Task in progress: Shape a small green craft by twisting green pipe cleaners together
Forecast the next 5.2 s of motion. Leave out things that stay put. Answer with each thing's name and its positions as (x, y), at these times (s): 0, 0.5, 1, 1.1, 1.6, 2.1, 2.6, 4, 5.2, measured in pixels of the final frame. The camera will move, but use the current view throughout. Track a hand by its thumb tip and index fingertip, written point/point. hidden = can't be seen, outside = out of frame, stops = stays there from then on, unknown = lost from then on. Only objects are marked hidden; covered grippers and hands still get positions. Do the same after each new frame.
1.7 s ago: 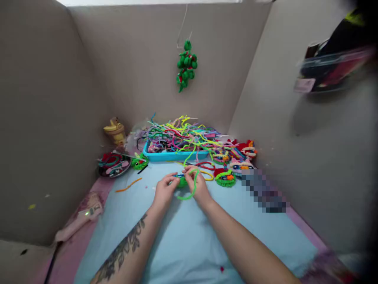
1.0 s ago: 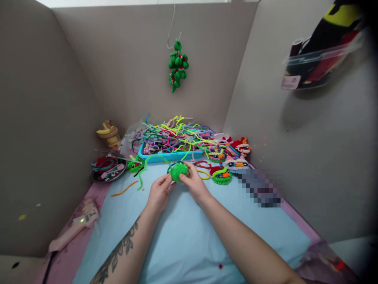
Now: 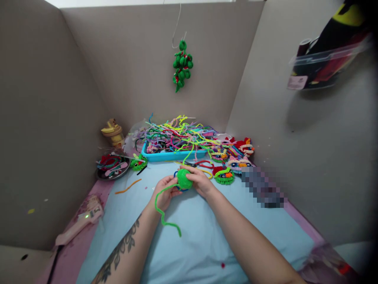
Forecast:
round green pipe cleaner craft: (184, 179) (183, 179) (175, 173) (174, 171) (173, 170) (175, 171) (172, 169) (166, 170) (169, 169)
left hand: (179, 179)/(179, 180) (178, 178)/(179, 175) (175, 176)/(172, 180) (173, 175)/(171, 179) (174, 175)/(173, 177) (173, 174)/(174, 173) (176, 176)/(171, 171) (165, 174)/(165, 173) (170, 174)/(167, 172)
right hand: (185, 175)/(181, 167) (184, 176)/(181, 168) (182, 178)/(179, 172) (176, 186)/(170, 180) (173, 185)/(167, 186) (184, 171)/(186, 171) (181, 173)/(183, 172) (193, 168)/(193, 168) (183, 174)/(186, 172)

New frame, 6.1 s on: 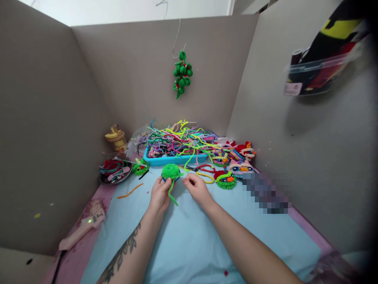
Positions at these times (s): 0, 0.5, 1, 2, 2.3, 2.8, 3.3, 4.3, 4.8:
round green pipe cleaner craft: (171, 172) (175, 174) (174, 173) (173, 172) (173, 172) (176, 173) (176, 173) (181, 184) (174, 177)
left hand: (172, 178)/(167, 175) (175, 180)/(172, 175) (174, 180)/(171, 175) (173, 178)/(170, 174) (174, 179)/(168, 175) (177, 180)/(173, 175) (176, 180)/(174, 176) (183, 188)/(181, 173) (178, 182)/(170, 170)
right hand: (183, 179)/(183, 186) (186, 177)/(184, 177) (185, 178)/(184, 178) (173, 195)/(167, 199) (182, 177)/(186, 175) (184, 175)/(185, 178) (183, 174)/(183, 180) (185, 178)/(185, 181) (180, 186)/(183, 176)

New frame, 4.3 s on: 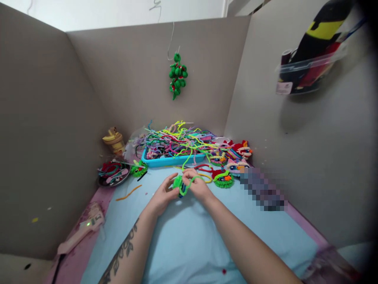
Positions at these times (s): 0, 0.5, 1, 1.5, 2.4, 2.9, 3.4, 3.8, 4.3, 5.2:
round green pipe cleaner craft: (179, 185) (172, 178) (176, 181) (178, 185) (174, 184) (179, 186) (178, 192) (177, 193) (180, 192) (178, 189)
left hand: (180, 188)/(178, 173) (175, 182)/(168, 171) (174, 181)/(174, 178) (175, 181)/(175, 185) (171, 180)/(171, 185) (174, 182)/(174, 186) (175, 183)/(174, 188) (175, 183)/(175, 188) (179, 187)/(177, 184) (176, 187)/(174, 183)
right hand: (183, 179)/(183, 181) (178, 186)/(180, 176) (178, 184)/(177, 179) (181, 182)/(180, 185) (179, 187)/(177, 188) (180, 183)/(176, 182) (181, 185)/(178, 188) (180, 187)/(177, 190) (183, 181)/(182, 184) (180, 184)/(182, 176)

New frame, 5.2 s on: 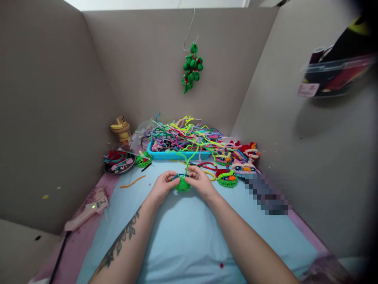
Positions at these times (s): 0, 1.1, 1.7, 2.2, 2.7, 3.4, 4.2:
round green pipe cleaner craft: (182, 183) (183, 184) (185, 181) (186, 183) (187, 180) (189, 179) (171, 168)
left hand: (181, 180)/(178, 176) (180, 179)/(172, 172) (180, 177)/(181, 176) (182, 179)/(180, 179) (179, 177)/(178, 177) (165, 168)/(156, 162) (171, 170)/(171, 171)
right hand: (184, 178)/(187, 171) (186, 177)/(185, 171) (187, 175)/(190, 169) (188, 175)/(187, 173) (188, 173)/(192, 177) (190, 172)/(192, 176) (180, 177)/(183, 172)

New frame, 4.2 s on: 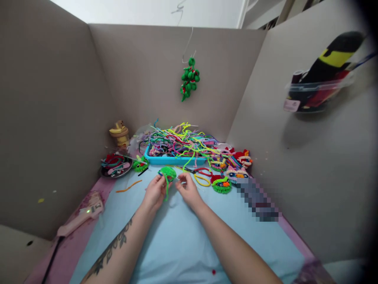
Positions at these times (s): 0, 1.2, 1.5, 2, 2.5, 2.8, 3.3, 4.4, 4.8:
round green pipe cleaner craft: (168, 174) (170, 172) (174, 174) (177, 172) (174, 175) (170, 175) (169, 175) (180, 176) (169, 176)
left hand: (168, 175)/(167, 176) (166, 178)/(168, 180) (172, 182)/(172, 183) (174, 176)/(174, 178) (169, 177)/(170, 173) (170, 177)/(168, 174) (167, 177)/(164, 172) (175, 179)/(173, 176) (173, 178)/(171, 174)
right hand: (176, 182)/(179, 177) (177, 181)/(177, 180) (180, 180)/(180, 173) (183, 179)/(183, 179) (182, 179)/(183, 181) (183, 181)/(181, 179) (189, 179)/(188, 181) (182, 181)/(184, 180) (182, 182)/(186, 176)

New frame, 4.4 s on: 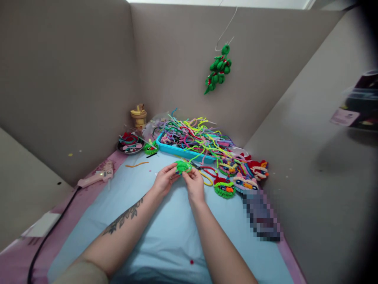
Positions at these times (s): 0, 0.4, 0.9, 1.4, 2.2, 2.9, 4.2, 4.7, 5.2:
round green pipe cleaner craft: (183, 166) (173, 164) (179, 165) (174, 162) (181, 165) (181, 164) (180, 164) (183, 165) (187, 166)

